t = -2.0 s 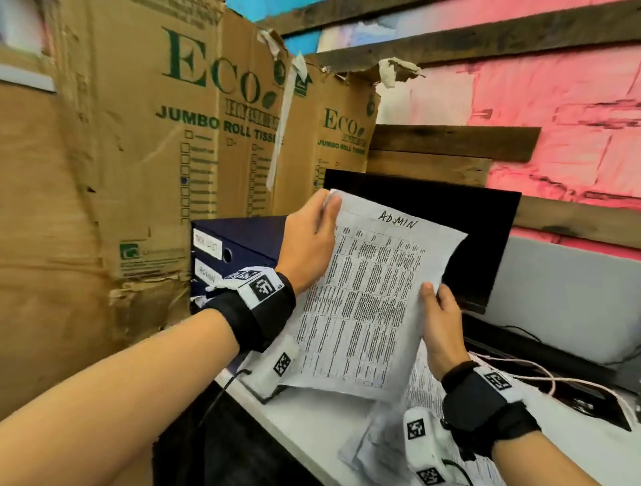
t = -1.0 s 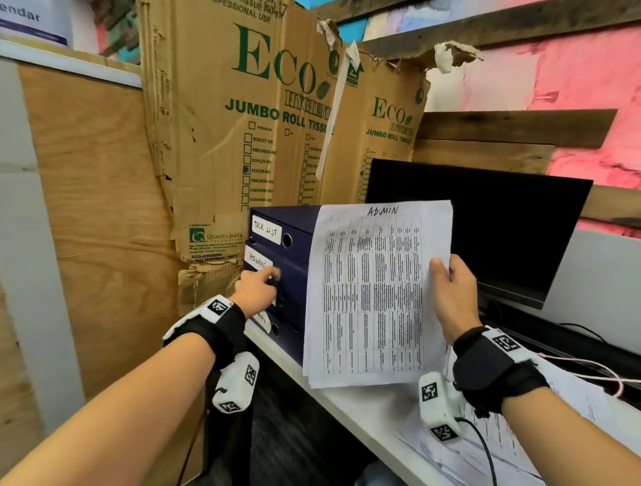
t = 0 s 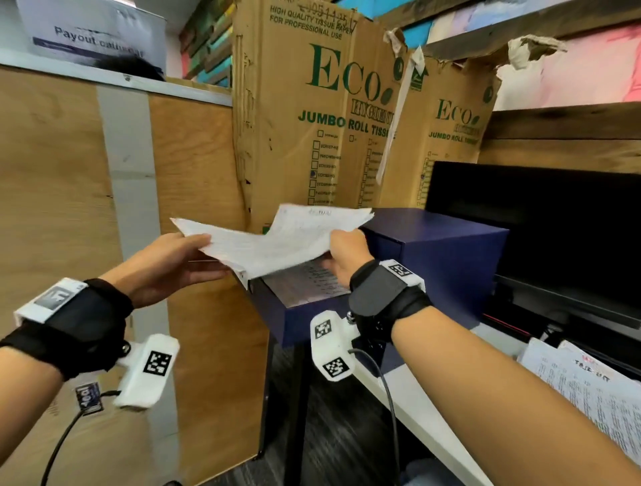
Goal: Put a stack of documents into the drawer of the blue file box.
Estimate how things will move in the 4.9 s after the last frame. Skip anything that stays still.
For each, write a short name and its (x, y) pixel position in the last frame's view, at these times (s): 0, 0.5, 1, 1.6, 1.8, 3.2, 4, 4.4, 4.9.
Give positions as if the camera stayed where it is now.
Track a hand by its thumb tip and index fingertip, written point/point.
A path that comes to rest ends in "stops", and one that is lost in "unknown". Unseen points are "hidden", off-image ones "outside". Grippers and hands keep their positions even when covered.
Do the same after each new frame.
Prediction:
first paper stack headed ADMIN: (278, 243) (267, 265) (315, 266) (318, 268) (316, 268) hidden hidden hidden hidden
left hand: (212, 236)/(225, 241) (193, 243)/(201, 245) (271, 249)/(277, 256) (276, 261)/(273, 254) (254, 248)/(248, 244) (382, 251)/(381, 221) (524, 335)/(537, 332) (535, 341)/(530, 328) (540, 341)/(549, 341)
right hand: (327, 239)/(320, 229) (365, 260)/(362, 278) (348, 253)/(342, 263) (295, 276)/(312, 307) (300, 277)/(308, 302) (405, 244)/(403, 227) (618, 343)/(606, 326) (573, 378)/(580, 360) (575, 375)/(581, 340)

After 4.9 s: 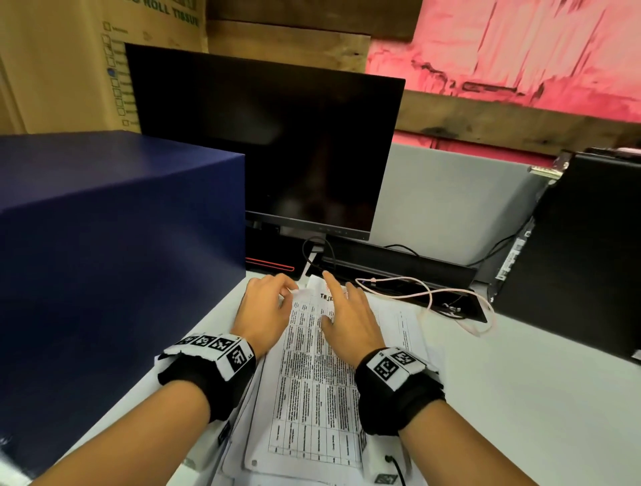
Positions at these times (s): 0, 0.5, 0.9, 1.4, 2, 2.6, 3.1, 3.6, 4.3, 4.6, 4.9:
paper stack headed TASK LIST: (316, 386) (321, 392) (319, 394) (325, 394) (333, 403) (340, 400) (329, 406) stops
left hand: (290, 290)/(298, 287) (308, 308)/(311, 303) (301, 303)/(305, 304) (304, 321)/(303, 289) (297, 320)/(307, 311) (298, 318)/(290, 319) (294, 297)/(297, 292) (304, 300)/(304, 301) (311, 321)/(304, 317) (314, 323)/(313, 320) (304, 308)/(294, 307)
right hand: (323, 315)/(326, 274) (327, 322)/(316, 289) (328, 325)/(318, 321) (331, 321)/(323, 325) (327, 312)/(323, 305) (323, 322)/(331, 326) (324, 324)/(323, 326) (327, 326)/(330, 328) (331, 325)/(334, 321) (333, 322)/(336, 321) (336, 321)/(337, 318)

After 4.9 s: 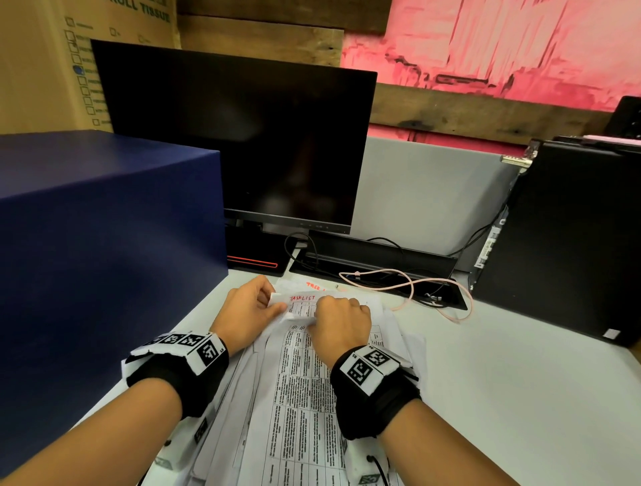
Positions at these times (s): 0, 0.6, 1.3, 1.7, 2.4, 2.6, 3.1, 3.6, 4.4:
paper stack headed TASK LIST: (303, 399) (305, 394) (321, 368) (311, 312) (327, 292) (334, 297) (340, 294) (335, 285) (321, 305)
left hand: (286, 303)/(275, 302) (277, 288)/(270, 316) (284, 313)/(285, 312) (243, 258)/(258, 253) (255, 228)/(264, 228) (264, 244)/(283, 237) (273, 243)/(274, 240) (264, 189)/(273, 198) (229, 215)/(253, 230)
right hand: (318, 314)/(319, 311) (316, 315)/(317, 307) (317, 271)/(319, 262) (359, 261)/(417, 228) (395, 253)/(406, 248) (400, 269)/(407, 262) (419, 269)/(431, 268) (418, 245)/(424, 254) (406, 265)/(405, 274)

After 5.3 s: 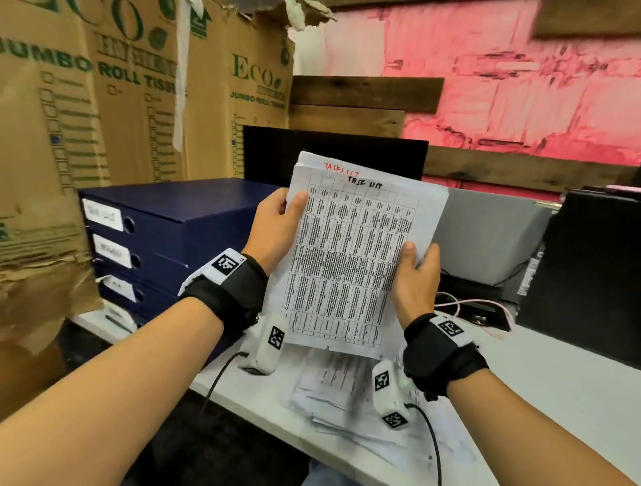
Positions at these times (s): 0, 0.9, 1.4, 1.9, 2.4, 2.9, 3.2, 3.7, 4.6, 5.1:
paper stack headed TASK LIST: (349, 259) (250, 290) (244, 268) (92, 159) outside outside (41, 236) outside outside (28, 221)
blue drawer labelled TASK LIST: (130, 225) (130, 225) (119, 227) outside (14, 281) stops
left hand: (296, 192)/(301, 204) (121, 251)/(131, 244) (109, 237)/(123, 242) outside outside outside outside outside outside outside
right hand: (404, 242)/(401, 244) (301, 251)/(298, 257) (295, 232)/(292, 232) (185, 152)/(187, 152) (65, 215)/(50, 216) (93, 185)/(108, 220) (90, 188)/(92, 210) outside (83, 198)/(42, 210) (135, 224)/(137, 221)

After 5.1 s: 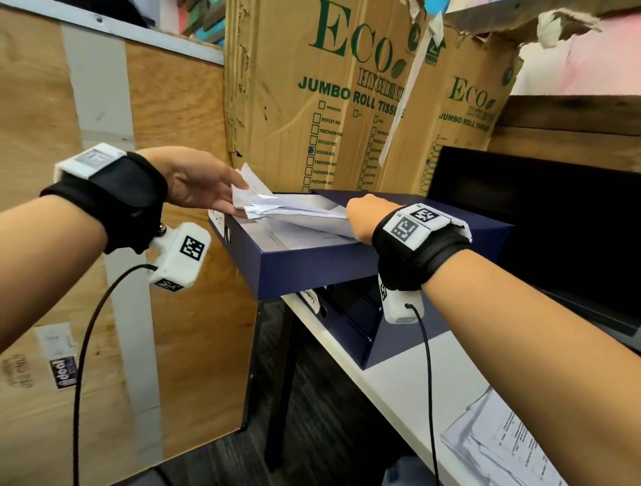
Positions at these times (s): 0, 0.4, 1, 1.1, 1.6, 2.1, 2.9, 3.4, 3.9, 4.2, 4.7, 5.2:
paper stack headed TASK LIST: (295, 210) (322, 225) (315, 230) (318, 230) hidden hidden hidden hidden hidden hidden hidden hidden
blue drawer labelled TASK LIST: (295, 253) (295, 253) (295, 253) (296, 252) (347, 231) (371, 241) (371, 241) hidden hidden hidden hidden hidden
second paper stack headed ADMIN: (516, 446) (516, 446) (516, 446) (516, 446) (516, 446) (516, 446) (516, 446) (516, 446) (541, 442) stops
left hand: (244, 191)/(253, 199) (273, 226)/(272, 234) (216, 196)/(213, 197) (215, 204)/(219, 204) (316, 218)/(306, 205) (364, 210)/(373, 175) (535, 330)/(551, 323) (520, 349)/(522, 338) (538, 355)/(538, 353) (558, 372)/(541, 373) (534, 367)/(530, 345) (529, 360)/(532, 356)
right hand: (361, 227)/(358, 224) (321, 231)/(309, 210) (305, 185)/(294, 223) (334, 169)/(334, 209) (380, 183)/(378, 215) (423, 218)/(413, 223) outside (573, 390)/(578, 377) (574, 387)/(592, 372) (562, 389)/(559, 372) (564, 394)/(558, 390) (547, 372)/(536, 364)

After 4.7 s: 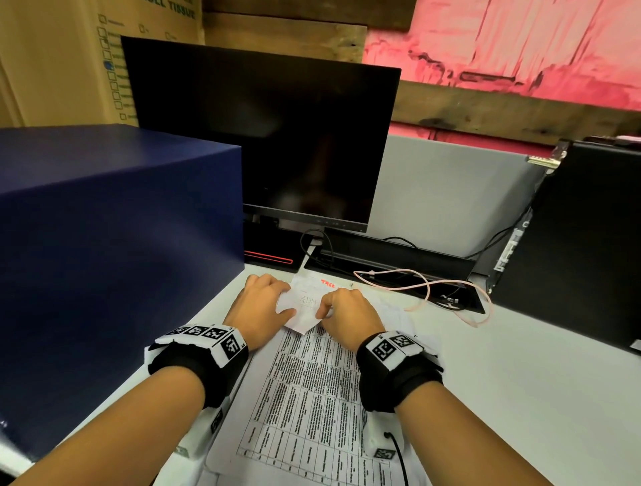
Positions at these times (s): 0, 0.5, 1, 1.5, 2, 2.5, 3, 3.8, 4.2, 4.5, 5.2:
second paper stack headed ADMIN: (303, 391) (303, 392) (302, 394) (301, 392) (311, 404) (320, 407) (315, 394) (296, 387) (294, 390) (302, 389) (360, 255)
left hand: (295, 303)/(290, 279) (288, 300)/(289, 294) (301, 298)/(290, 314) (302, 312)/(298, 301) (300, 323)/(296, 279) (300, 325)/(302, 288) (299, 311)/(300, 285) (295, 294)/(292, 305) (297, 302)/(290, 317) (301, 305)/(295, 318) (281, 169)/(300, 161)
right hand: (321, 319)/(317, 317) (301, 309)/(292, 303) (306, 324)/(305, 322) (311, 325)/(313, 316) (330, 351)/(324, 344) (351, 341)/(335, 326) (320, 323)/(313, 325) (325, 305)/(320, 288) (327, 299)/(321, 287) (325, 294)/(320, 272) (429, 243)/(425, 244)

